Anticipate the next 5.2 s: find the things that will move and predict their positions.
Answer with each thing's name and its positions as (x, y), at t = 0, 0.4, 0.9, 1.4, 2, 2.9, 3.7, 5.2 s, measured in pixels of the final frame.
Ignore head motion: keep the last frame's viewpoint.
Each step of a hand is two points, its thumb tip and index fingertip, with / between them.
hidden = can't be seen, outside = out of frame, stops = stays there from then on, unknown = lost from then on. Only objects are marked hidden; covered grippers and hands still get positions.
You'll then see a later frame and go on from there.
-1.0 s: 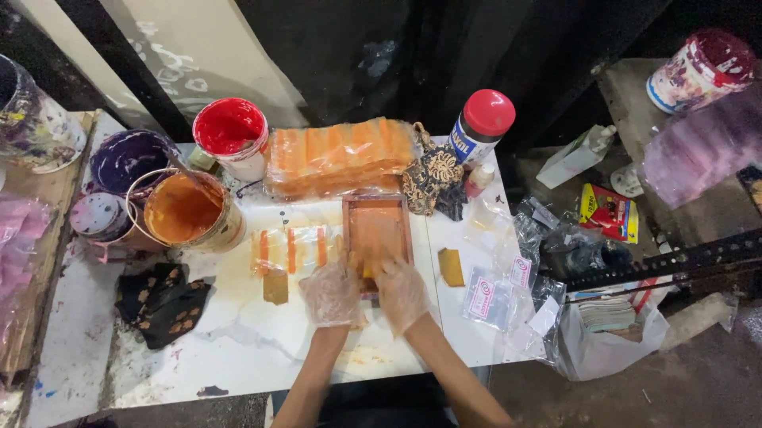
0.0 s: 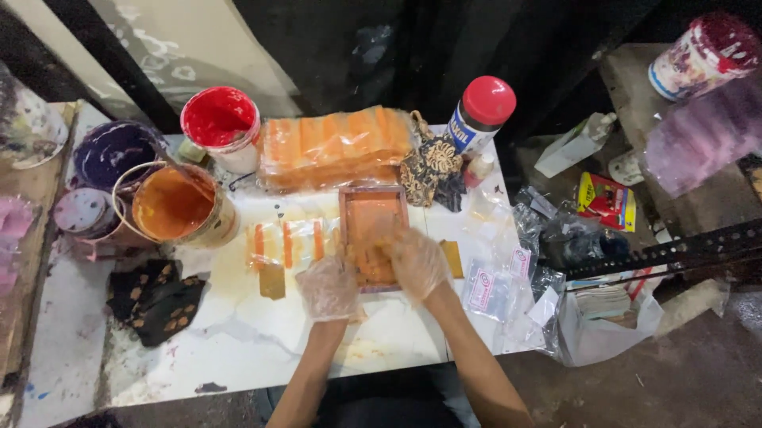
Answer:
small yellow squeegee: (381, 247) (365, 242) (358, 212) (378, 255) (373, 257) (381, 227) (375, 211) (374, 195)
right hand: (383, 246)/(387, 252) (370, 243)/(369, 248) (365, 213)/(365, 220) (388, 255)/(391, 264) (376, 260)/(375, 259) (383, 227)/(385, 233) (377, 213)/(378, 214) (384, 195)/(382, 193)

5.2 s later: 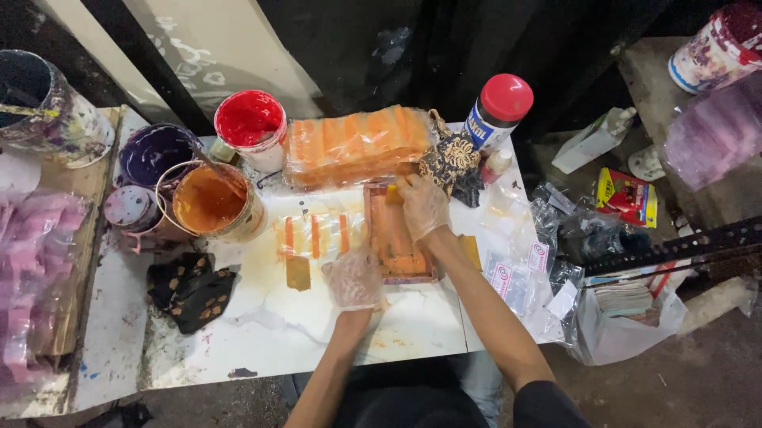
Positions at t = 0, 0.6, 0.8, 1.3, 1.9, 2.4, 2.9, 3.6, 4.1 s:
wooden screen printing frame with orange ink: (400, 231) (399, 230) (398, 229) (398, 229) (432, 220) (394, 265) (383, 305) stops
small yellow squeegee: (393, 190) (398, 188) (398, 188) (398, 188) (421, 168) (359, 228) (336, 300) stops
left hand: (378, 240)/(372, 238) (358, 255)/(364, 240) (335, 225)/(330, 207) (330, 236)/(330, 207) (331, 224)/(330, 219) (285, 224)/(281, 223) (270, 238)/(267, 251) (279, 247)/(277, 242) (282, 245)/(277, 237)
right hand: (403, 191)/(401, 189) (423, 214)/(429, 211) (422, 222)/(430, 224) (427, 225)/(431, 234) (454, 204)/(453, 202) (407, 229)/(405, 227) (374, 275)/(380, 269) (408, 223)/(411, 223) (411, 225)/(411, 214)

